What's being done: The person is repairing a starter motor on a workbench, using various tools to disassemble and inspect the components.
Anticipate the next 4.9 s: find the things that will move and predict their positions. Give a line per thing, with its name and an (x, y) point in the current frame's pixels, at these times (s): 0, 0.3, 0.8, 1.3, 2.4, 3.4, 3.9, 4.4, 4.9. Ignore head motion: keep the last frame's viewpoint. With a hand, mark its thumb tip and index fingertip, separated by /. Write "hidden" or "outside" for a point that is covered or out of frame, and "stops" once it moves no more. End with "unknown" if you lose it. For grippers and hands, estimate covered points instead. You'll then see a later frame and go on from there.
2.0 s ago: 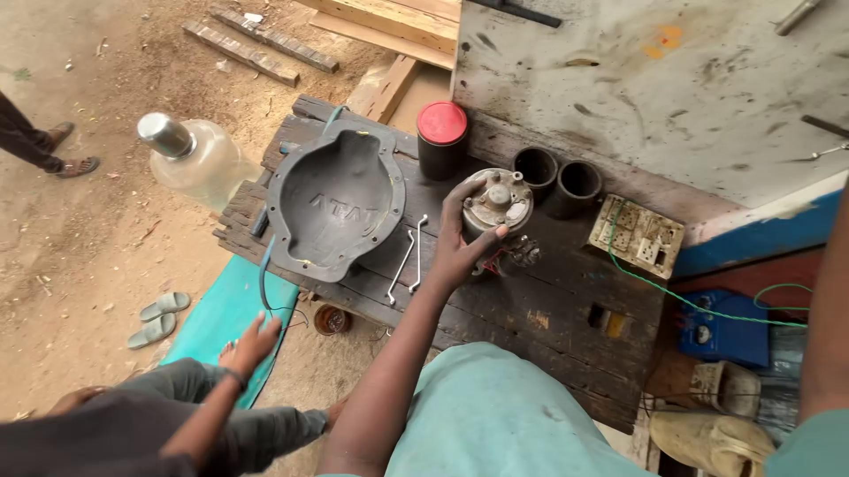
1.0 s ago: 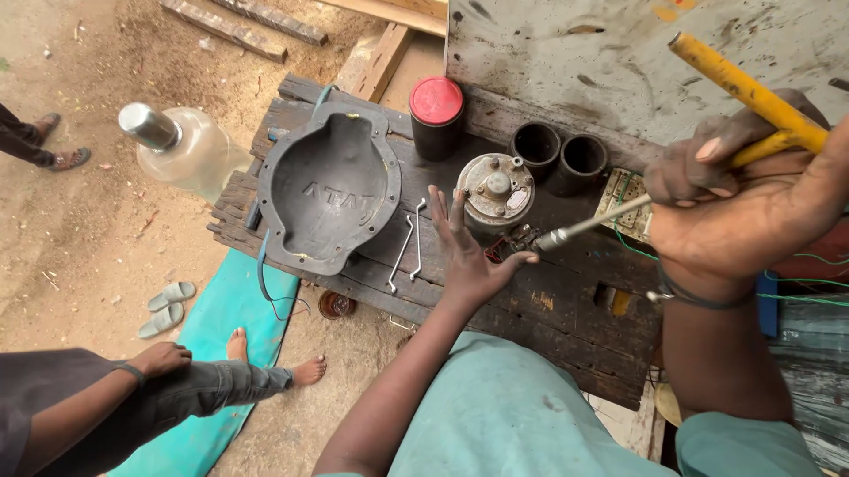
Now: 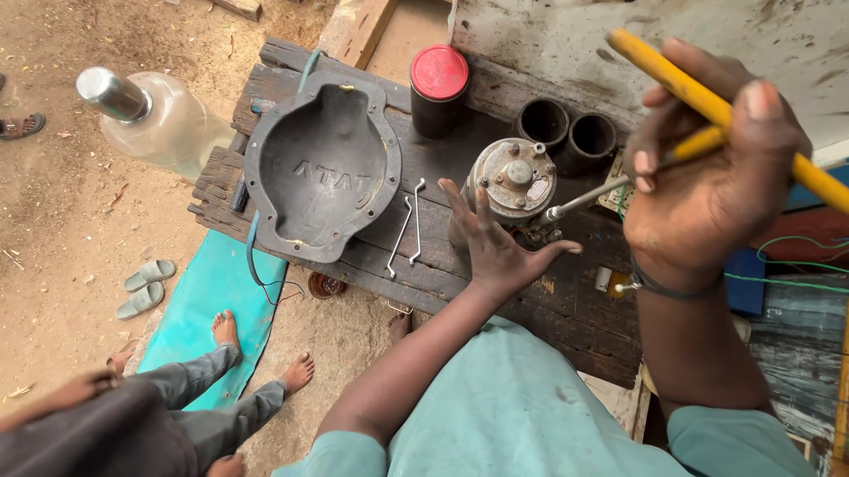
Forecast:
yellow T-handle socket wrench: (663, 162) (657, 150) (650, 168) (649, 148) (669, 156) (697, 146) (691, 169) (672, 176) (677, 175)
left hand: (573, 253)/(477, 196) (563, 224)/(504, 190) (558, 230)/(514, 189) (565, 233)/(522, 182) (565, 240)/(524, 192) (570, 241)/(529, 191) (591, 210)/(602, 178) (603, 229)/(627, 220) (604, 226)/(599, 204)
right hand: (767, 114)/(672, 84) (756, 88)/(650, 94) (746, 102)/(722, 206) outside/(830, 243) (665, 67)/(627, 79) (776, 5)/(688, 56) (634, 127)/(617, 87) (822, 36)/(751, 90) (635, 184)/(659, 180)

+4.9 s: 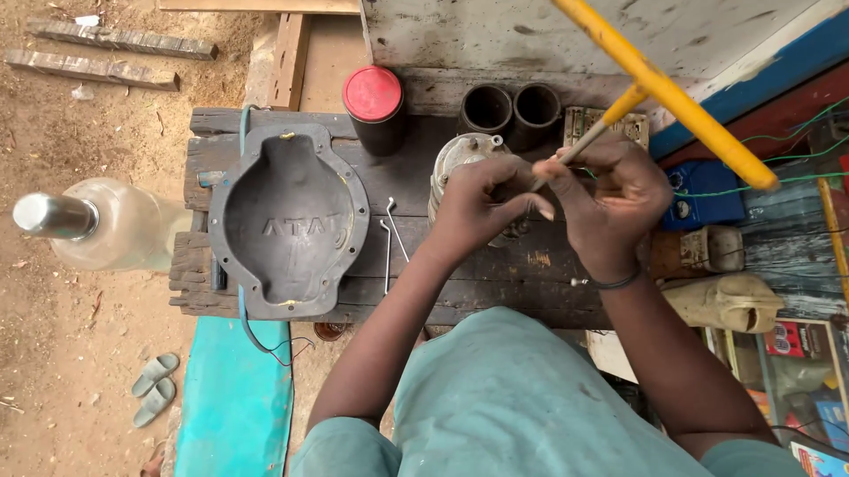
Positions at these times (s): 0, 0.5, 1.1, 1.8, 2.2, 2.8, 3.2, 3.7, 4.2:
yellow T-handle socket wrench: (584, 140) (576, 135) (569, 132) (564, 127) (540, 133) (615, 114) (701, 131) (537, 273) (531, 250)
left hand: (540, 204)/(529, 184) (532, 198)/(524, 164) (532, 199)/(530, 178) (525, 199)/(524, 183) (525, 213)/(518, 154) (504, 222)/(512, 193) (438, 203)/(435, 184) (314, 259)/(304, 252) (393, 281)/(382, 272)
right hand: (546, 164)/(566, 152) (546, 168)/(553, 129) (545, 174)/(558, 120) (553, 166)/(552, 107) (544, 162)/(536, 132) (615, 121)/(579, 128) (704, 131)/(673, 135) (541, 281)/(534, 278) (521, 260)/(523, 235)

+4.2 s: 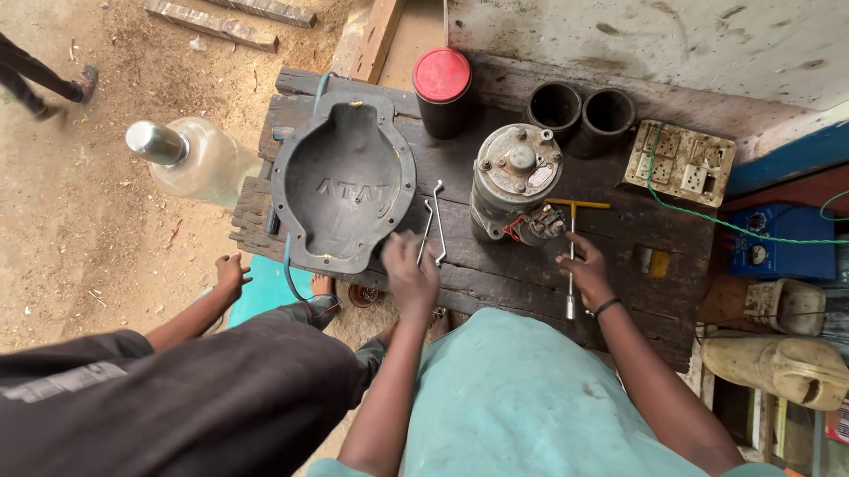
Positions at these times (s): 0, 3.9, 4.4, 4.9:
yellow T-handle socket wrench: (572, 252) hidden (588, 212) (588, 212)
right hand: (559, 259)/(567, 235) outside outside outside

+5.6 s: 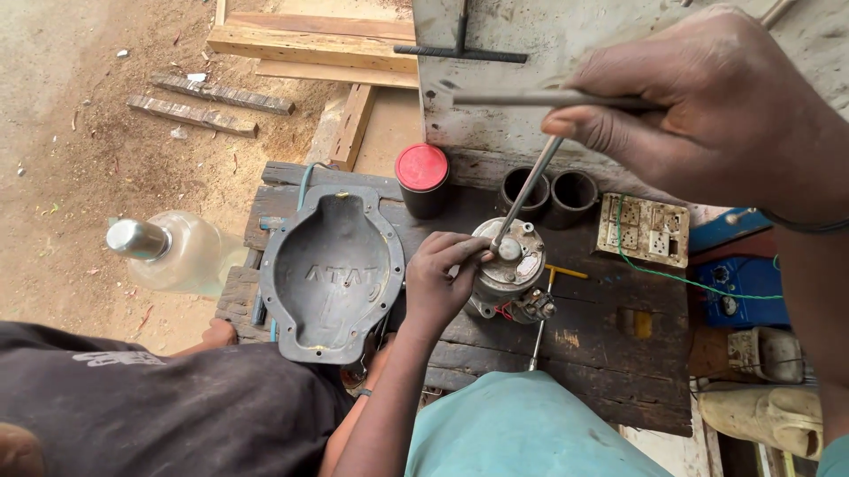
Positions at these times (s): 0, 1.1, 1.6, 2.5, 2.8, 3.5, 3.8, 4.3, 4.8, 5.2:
steel T-handle socket wrench: (537, 170) hidden hidden (650, 184) (664, 203) (604, 195) (648, 189) (657, 185) (764, 198) (586, 310)
left hand: (487, 255)/(487, 241) (543, 262)/(506, 212) (546, 265)/(510, 214) (533, 210)/(546, 194) (551, 215)/(541, 178) (537, 220)/(527, 193) (527, 225)/(536, 192) (516, 252)/(511, 241) (459, 278)/(447, 280) (373, 297)/(364, 300)
right hand: (569, 133)/(586, 119) (505, 106)/(534, 99) (523, 102)/(535, 116) (643, 33)/(572, 92) (542, 190)/(537, 165) (517, 191)/(519, 165) (544, 169)/(529, 139) (577, 158)/(543, 123) (680, 172)/(662, 162) (577, 307)/(572, 305)

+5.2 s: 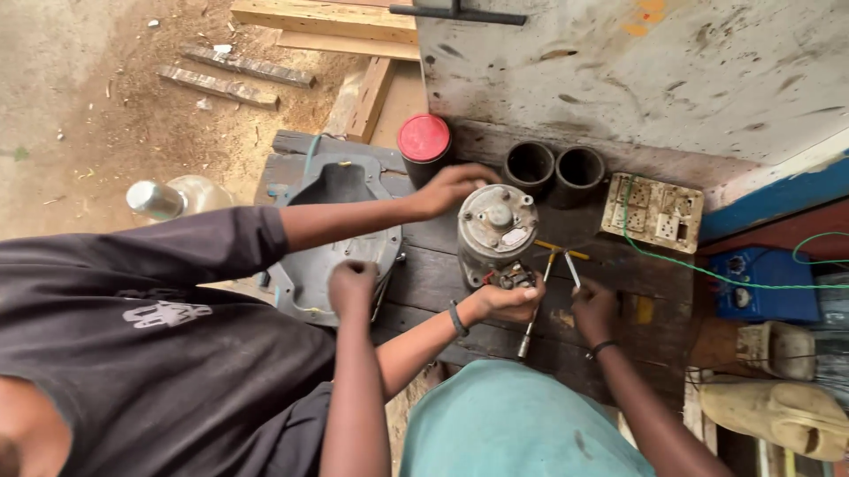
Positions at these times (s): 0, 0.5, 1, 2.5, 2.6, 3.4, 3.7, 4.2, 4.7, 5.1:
steel T-handle socket wrench: (578, 285) (570, 317) stops
small metal retaining clip: hidden hidden hidden (499, 211) (497, 212) (496, 212) (469, 211) (397, 239) (346, 259) (346, 259)
left hand: (369, 262)/(362, 265) (344, 271)/(341, 267) (349, 246)/(337, 248) (500, 222)/(497, 195) (501, 228)/(495, 195) (498, 223)/(487, 199) (470, 222)/(465, 199) (368, 237)/(351, 237) (371, 249)/(355, 255) (401, 266)/(386, 264)
right hand: (578, 285)/(574, 283) (562, 283)/(568, 277) (561, 317)/(565, 306) (510, 233)/(515, 211) (510, 234)/(514, 211) (524, 244)/(533, 218) (551, 255)/(564, 230) (583, 324)/(598, 315) (577, 335)/(592, 321) (582, 335)/(594, 319)

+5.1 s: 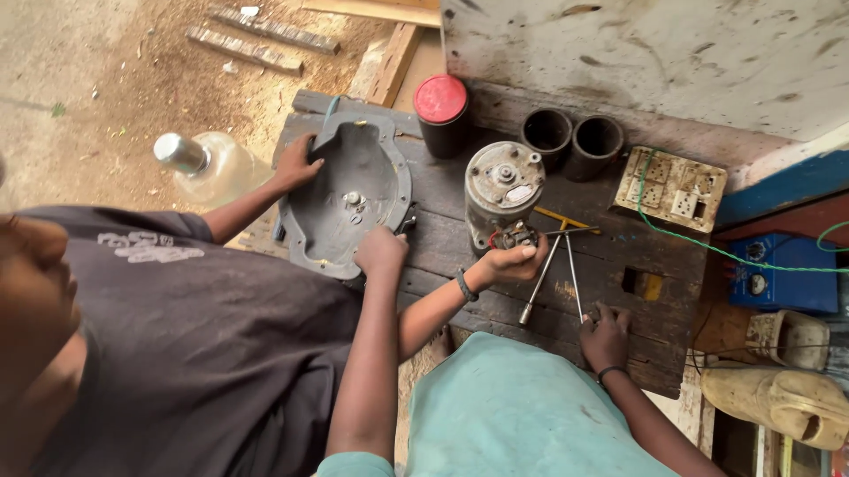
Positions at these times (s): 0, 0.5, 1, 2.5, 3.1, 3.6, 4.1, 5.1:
silver ring spanner: hidden (381, 260) hidden (523, 319) (527, 261) (529, 266) (522, 258) (539, 230)
left hand: (405, 238)/(390, 236) (516, 290)/(511, 281) (548, 260)/(534, 233) (470, 329)/(474, 316) (447, 223)/(456, 218) (470, 247)/(473, 247) (456, 186)/(459, 181) (466, 187)/(478, 184)
right hand: (585, 317)/(598, 302) (591, 321)/(598, 302) (586, 333)/(594, 319) (550, 314)/(535, 321) (562, 280)/(556, 268) (510, 247)/(509, 259) (492, 230)/(484, 248) (589, 230)/(572, 240)

